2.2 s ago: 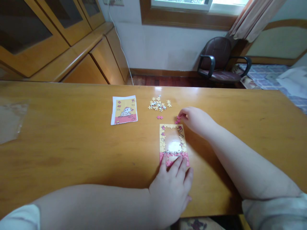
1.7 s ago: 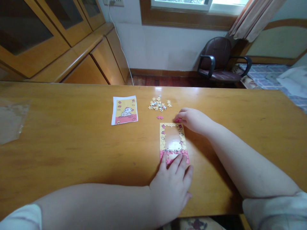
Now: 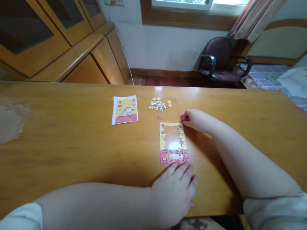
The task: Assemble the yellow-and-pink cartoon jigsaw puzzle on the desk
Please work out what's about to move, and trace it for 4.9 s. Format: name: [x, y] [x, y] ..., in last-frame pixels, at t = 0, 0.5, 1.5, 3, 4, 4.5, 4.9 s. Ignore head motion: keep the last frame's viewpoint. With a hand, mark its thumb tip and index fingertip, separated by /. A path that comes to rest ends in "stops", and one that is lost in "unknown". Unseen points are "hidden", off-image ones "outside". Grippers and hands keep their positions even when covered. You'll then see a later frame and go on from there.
pink puzzle piece: [183, 119] [181, 118] [168, 155] stops
right hand: [184, 122]/[184, 122] [183, 121]/[181, 120] [173, 155]/[170, 158] [169, 156]/[170, 154] [183, 115]/[178, 115] [183, 117]/[182, 117] [183, 118]/[183, 119]

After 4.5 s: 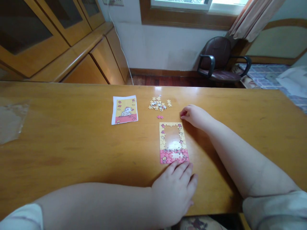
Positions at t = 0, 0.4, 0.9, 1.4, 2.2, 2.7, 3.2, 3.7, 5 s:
pink puzzle piece: [182, 116] [183, 115] [180, 121] [176, 136] [175, 154] stops
pink puzzle piece: [160, 118] [160, 118] [160, 118] [160, 118] [160, 118] [160, 118] [160, 118] [160, 118] [181, 114]
right hand: [182, 117]/[181, 117] [183, 118]/[182, 118] [180, 122]/[180, 119] [179, 137]/[177, 137] [179, 155]/[177, 155] [179, 153]/[178, 155] [178, 153]/[178, 154] [179, 152]/[179, 154] [182, 113]/[179, 115]

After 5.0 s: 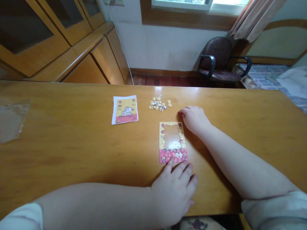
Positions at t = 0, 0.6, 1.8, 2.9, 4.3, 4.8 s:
pink puzzle piece: [182, 114] [185, 115] [176, 149] [176, 150] hidden hidden
left hand: [198, 202]/[197, 176] [195, 193]/[193, 168] [195, 193]/[193, 167] [195, 193]/[193, 167] [192, 187]/[186, 159] [193, 190]/[188, 159]
right hand: [183, 113]/[180, 115] [186, 115]/[184, 116] [177, 149]/[178, 150] [177, 147]/[179, 148] [175, 115]/[180, 120] [175, 113]/[180, 118]

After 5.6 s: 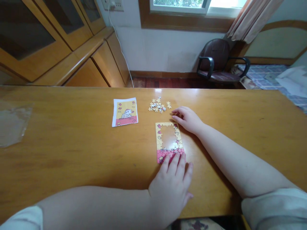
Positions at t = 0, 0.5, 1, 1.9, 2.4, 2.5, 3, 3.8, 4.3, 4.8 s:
left hand: [193, 194]/[191, 165] [139, 96]/[140, 96] [154, 110]/[155, 108] [151, 110]/[153, 111] [151, 109]/[157, 110] [153, 110]/[159, 109] [154, 109]/[158, 104] [159, 112]/[161, 111] [155, 109]/[160, 110] [155, 111]/[161, 111]
right hand: [173, 117]/[172, 115] [173, 116]/[172, 115] [173, 116]/[173, 116] [173, 116]/[173, 116] [173, 116]/[173, 116] [173, 116]/[173, 116] [168, 124]/[165, 110] [166, 125]/[164, 110] [166, 124]/[162, 114] [166, 125]/[162, 114]

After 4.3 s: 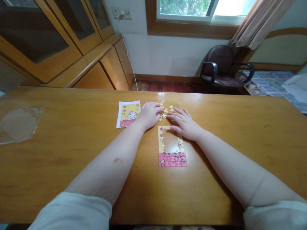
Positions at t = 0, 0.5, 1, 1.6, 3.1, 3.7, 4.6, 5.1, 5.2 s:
loose white-and-black puzzle pieces: [165, 116] hidden hidden hidden hidden hidden hidden [179, 120] [179, 120]
left hand: [159, 113]/[163, 114] [158, 114]/[164, 115] [153, 111]/[157, 111] [159, 114]/[162, 114] [148, 109]/[152, 110] [161, 120]/[170, 119] [159, 115]/[162, 106] [164, 118]/[165, 108] [164, 117]/[164, 105]
right hand: [169, 128]/[165, 118] [169, 129]/[164, 118] [175, 118]/[175, 122] [171, 124]/[168, 119] [173, 121]/[172, 122] [173, 121]/[170, 118] [172, 123]/[169, 115] [180, 113]/[179, 103] [179, 114]/[178, 105]

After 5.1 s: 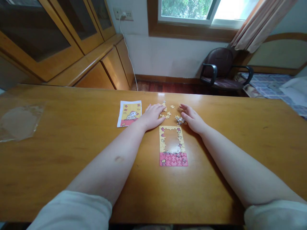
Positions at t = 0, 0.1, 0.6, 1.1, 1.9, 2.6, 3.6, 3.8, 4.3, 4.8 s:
right hand: [182, 113]/[180, 104] [180, 115]/[179, 105] [173, 115]/[171, 107] [166, 103]/[161, 102] [176, 110]/[175, 110] [184, 121]/[184, 121] [192, 116]/[191, 116] [192, 116]/[191, 116] [186, 123]/[185, 122] [187, 124]/[187, 125]

